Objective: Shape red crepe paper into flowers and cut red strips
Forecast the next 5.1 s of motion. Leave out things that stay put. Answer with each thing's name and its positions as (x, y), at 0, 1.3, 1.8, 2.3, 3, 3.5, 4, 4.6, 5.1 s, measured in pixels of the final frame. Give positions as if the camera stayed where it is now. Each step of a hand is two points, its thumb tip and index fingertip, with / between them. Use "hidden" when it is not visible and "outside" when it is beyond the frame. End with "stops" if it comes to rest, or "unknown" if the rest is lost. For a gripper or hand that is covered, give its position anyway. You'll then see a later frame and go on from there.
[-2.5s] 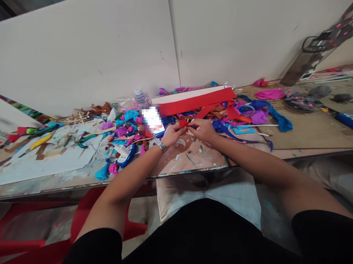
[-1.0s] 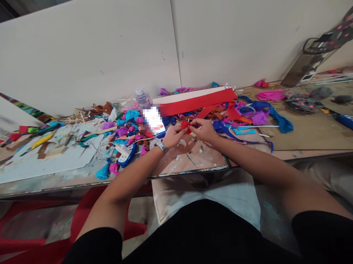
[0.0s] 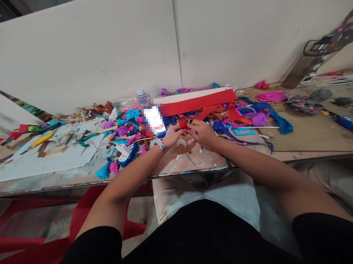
red crepe paper flower: (183, 124) (186, 126) (189, 123) (189, 125) (191, 124) (192, 126) stops
right hand: (187, 131)/(184, 128) (186, 131)/(185, 126) (189, 128)/(188, 127) (188, 130)/(187, 128) (188, 130)/(188, 128) (190, 131)/(191, 128) (188, 130)/(190, 128) stops

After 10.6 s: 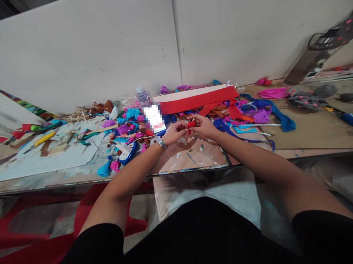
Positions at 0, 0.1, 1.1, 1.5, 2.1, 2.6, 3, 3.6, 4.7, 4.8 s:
right hand: (189, 130)/(188, 120) (189, 131)/(188, 120) (189, 130)/(187, 120) (189, 131)/(186, 119) (188, 132)/(186, 126) (190, 132)/(186, 127) (190, 133)/(188, 130) (189, 133)/(187, 130) (190, 133)/(190, 133) (190, 133)/(190, 133)

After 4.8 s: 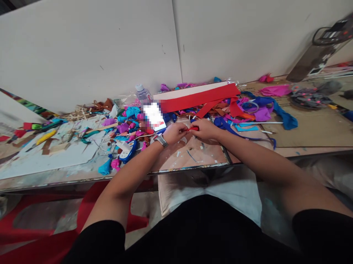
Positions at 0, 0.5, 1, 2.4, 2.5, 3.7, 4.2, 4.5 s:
left hand: (188, 132)/(186, 134) (188, 128)/(185, 134) (190, 129)/(187, 132) (189, 127)/(187, 130) (188, 125)/(186, 131) (190, 127)/(186, 124) stops
right hand: (191, 131)/(191, 131) (191, 130)/(191, 132) (188, 130)/(191, 131) (188, 126)/(188, 125) stops

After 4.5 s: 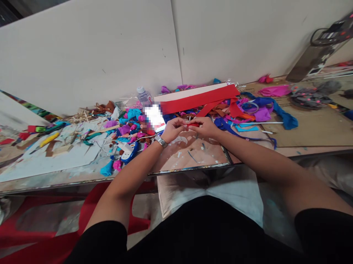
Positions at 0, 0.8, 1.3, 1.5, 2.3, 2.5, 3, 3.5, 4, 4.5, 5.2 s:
red crepe paper flower: (194, 125) (195, 125) (194, 124) (194, 124) (195, 124) (196, 124) (196, 125) (195, 126) (195, 127) (192, 125) (189, 119)
left hand: (189, 126)/(185, 125) (190, 130)/(188, 128) (189, 131)/(186, 134) (190, 131)/(187, 134) (192, 133)/(189, 135) (193, 133)/(189, 135) (191, 130)/(190, 135) (192, 134)/(191, 135) (193, 134)/(191, 136) (193, 131)/(196, 130) (190, 127)/(187, 129)
right hand: (190, 127)/(187, 125) (191, 128)/(189, 127) (191, 129)/(188, 122) (190, 129)/(188, 120) (189, 132)/(191, 129) (189, 131)/(191, 128) (189, 133)/(190, 129) (190, 135)/(190, 131) (192, 137)/(191, 132) (193, 124)/(188, 128) (194, 115)/(191, 119)

